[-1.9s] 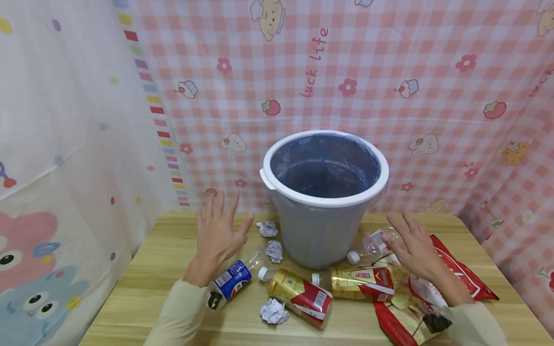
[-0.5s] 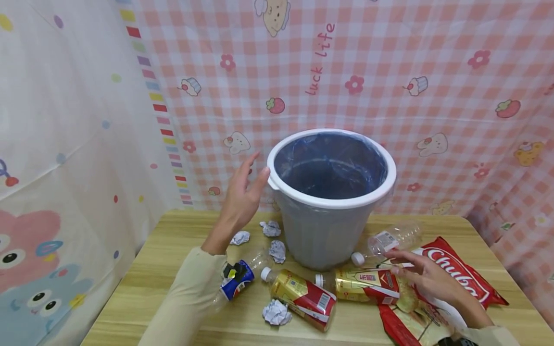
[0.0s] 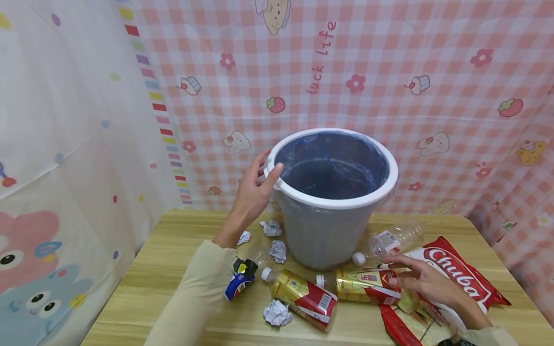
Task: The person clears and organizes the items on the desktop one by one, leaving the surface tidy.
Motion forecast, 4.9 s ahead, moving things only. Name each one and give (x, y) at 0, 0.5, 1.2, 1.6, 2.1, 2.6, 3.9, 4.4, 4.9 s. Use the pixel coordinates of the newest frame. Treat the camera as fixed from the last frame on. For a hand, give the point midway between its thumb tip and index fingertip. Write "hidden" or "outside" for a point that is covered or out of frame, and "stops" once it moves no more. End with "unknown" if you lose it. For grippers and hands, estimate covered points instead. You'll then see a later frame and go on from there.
gold and red labeled drink bottle: (366, 285) (366, 285) (365, 285) (366, 285) (367, 284) (370, 281) (387, 265) (393, 260) (396, 257)
right hand: (381, 264) (380, 269) (378, 271) (378, 270) (382, 266) (384, 262) (408, 248) (414, 243) (418, 238)

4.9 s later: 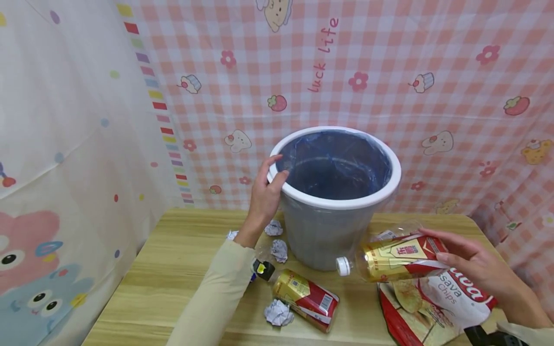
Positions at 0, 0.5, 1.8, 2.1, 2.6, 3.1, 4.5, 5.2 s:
gold and red labeled drink bottle: (398, 258) (401, 251) (407, 206) (404, 189) (392, 171) (374, 159) (339, 157) (335, 166)
right hand: (421, 238) (426, 228) (441, 189) (441, 174) (431, 160) (412, 150) (358, 145) (343, 156)

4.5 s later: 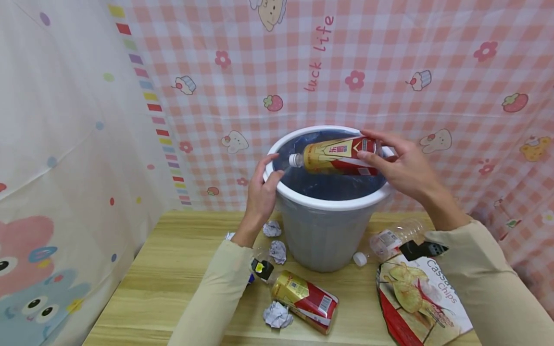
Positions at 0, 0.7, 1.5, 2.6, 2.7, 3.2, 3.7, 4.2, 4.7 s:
gold and red labeled drink bottle: (336, 157) (332, 166) (335, 180) (346, 189) (346, 189) (346, 190) (338, 196) hidden hidden
right hand: (355, 145) (340, 156) (337, 160) (334, 171) (334, 171) (335, 172) (335, 171) (335, 167) (347, 154)

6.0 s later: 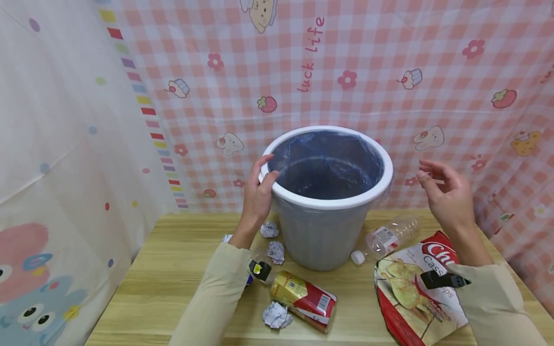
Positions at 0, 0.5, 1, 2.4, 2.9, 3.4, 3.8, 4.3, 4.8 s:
right hand: (411, 167) (409, 181) (401, 197) (391, 211) (389, 214) stops

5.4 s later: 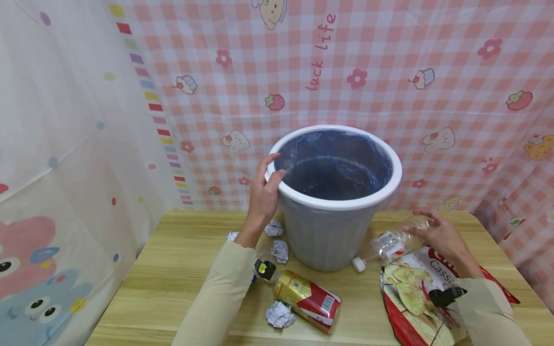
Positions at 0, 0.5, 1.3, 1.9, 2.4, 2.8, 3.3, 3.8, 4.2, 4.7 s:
clear plastic bottle with white cap: (394, 243) (395, 241) (400, 238) (403, 235) (407, 233) (410, 232) (417, 227) (425, 221) (429, 215) (432, 206)
right hand: (402, 217) (403, 215) (409, 213) (415, 209) (419, 206) (423, 205) (429, 199) (440, 192) (446, 186) (451, 173)

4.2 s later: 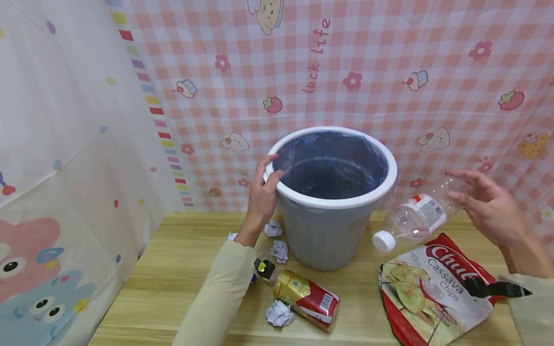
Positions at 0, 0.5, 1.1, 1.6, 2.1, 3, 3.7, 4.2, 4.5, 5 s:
clear plastic bottle with white cap: (424, 213) (427, 204) (426, 188) (419, 173) (408, 159) (379, 153) (358, 157) (343, 162) (338, 164) (334, 171)
right hand: (440, 184) (445, 172) (448, 158) (444, 146) (438, 137) (408, 128) (378, 130) (362, 135) (354, 139) (347, 144)

